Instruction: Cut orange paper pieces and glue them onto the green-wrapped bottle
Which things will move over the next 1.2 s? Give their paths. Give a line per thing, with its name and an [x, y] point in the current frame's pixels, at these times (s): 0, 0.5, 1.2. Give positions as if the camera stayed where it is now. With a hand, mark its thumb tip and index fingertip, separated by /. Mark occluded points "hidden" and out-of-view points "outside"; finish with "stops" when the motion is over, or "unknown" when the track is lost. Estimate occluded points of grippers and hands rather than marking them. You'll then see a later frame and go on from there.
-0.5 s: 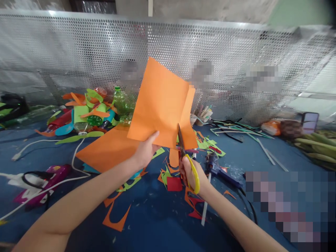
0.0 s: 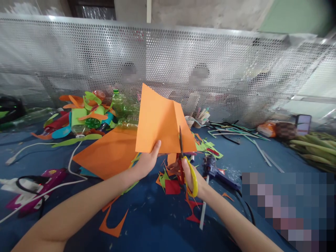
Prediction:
right hand: [182, 158]/[172, 168] [187, 155]/[173, 167] [189, 157]/[183, 175]

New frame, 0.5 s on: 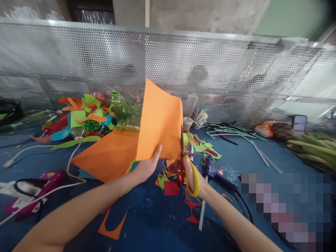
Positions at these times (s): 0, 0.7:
right hand: [185, 156]/[172, 168] [187, 158]/[182, 176]

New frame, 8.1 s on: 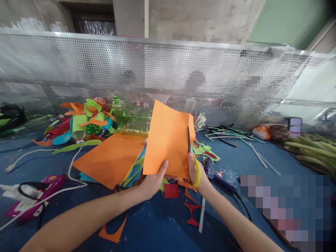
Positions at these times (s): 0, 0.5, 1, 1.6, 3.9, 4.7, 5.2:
large orange paper sheet: [167, 141] [169, 142] [170, 145] [171, 145] [172, 147] stops
scissors with yellow and red handles: [191, 156] [193, 155] [194, 153] [195, 153] hidden [197, 150] [197, 150]
left hand: [169, 163]/[166, 154] [168, 163]/[166, 154] [169, 164]/[167, 154] [170, 164]/[165, 152] [171, 166]/[174, 163] stops

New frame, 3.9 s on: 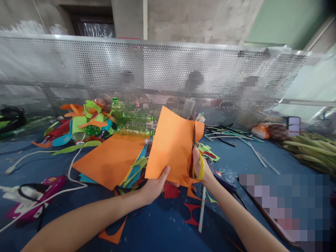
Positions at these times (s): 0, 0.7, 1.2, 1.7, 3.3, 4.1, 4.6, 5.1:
large orange paper sheet: [171, 147] [171, 147] [172, 148] [174, 149] [169, 147] [166, 149] [161, 146] [162, 147]
scissors with yellow and red handles: hidden [196, 150] [196, 150] [199, 149] [195, 150] [190, 151] [183, 154] [187, 153]
left hand: [170, 166]/[173, 163] [170, 166]/[173, 164] [171, 167]/[174, 165] [171, 169]/[172, 164] [163, 164]/[163, 157] [162, 164]/[162, 156] [155, 159]/[158, 157] [158, 162]/[160, 161]

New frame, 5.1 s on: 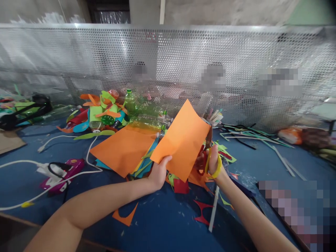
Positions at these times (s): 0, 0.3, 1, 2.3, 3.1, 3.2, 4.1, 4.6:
large orange paper sheet: [182, 141] [184, 141] [152, 123] [149, 141] stops
scissors with yellow and red handles: [210, 150] [212, 151] hidden [177, 188] stops
orange paper strip: [197, 178] [197, 178] [197, 178] [182, 162] [167, 162] [169, 161] [182, 162] [184, 163]
left hand: [170, 156]/[173, 155] [170, 155]/[172, 155] [151, 135]/[152, 134] [180, 150]/[184, 151] [171, 137]/[186, 145] [172, 138]/[186, 148] [183, 154]/[192, 164] [185, 171]/[189, 158]

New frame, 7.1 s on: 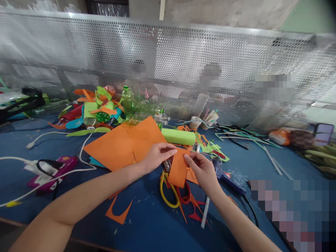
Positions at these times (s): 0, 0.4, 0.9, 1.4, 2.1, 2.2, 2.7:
scissors with yellow and red handles: [171, 185] [171, 185] [171, 185] [171, 185] [171, 181] [173, 177] [178, 179]
orange paper strip: [180, 167] [176, 164] [174, 157] [171, 155] [162, 150] [163, 151] [172, 164]
left hand: [178, 151]/[178, 151] [174, 147]/[175, 147] [170, 142]/[170, 142] [167, 140]/[167, 140] [160, 137]/[159, 138] [162, 138]/[160, 139] [174, 150]/[169, 150]
right hand: [185, 156]/[188, 162] [182, 159]/[181, 160] [175, 164]/[174, 165] [173, 168]/[174, 166] [175, 182]/[173, 171] [177, 173]/[178, 167] [194, 157]/[194, 155]

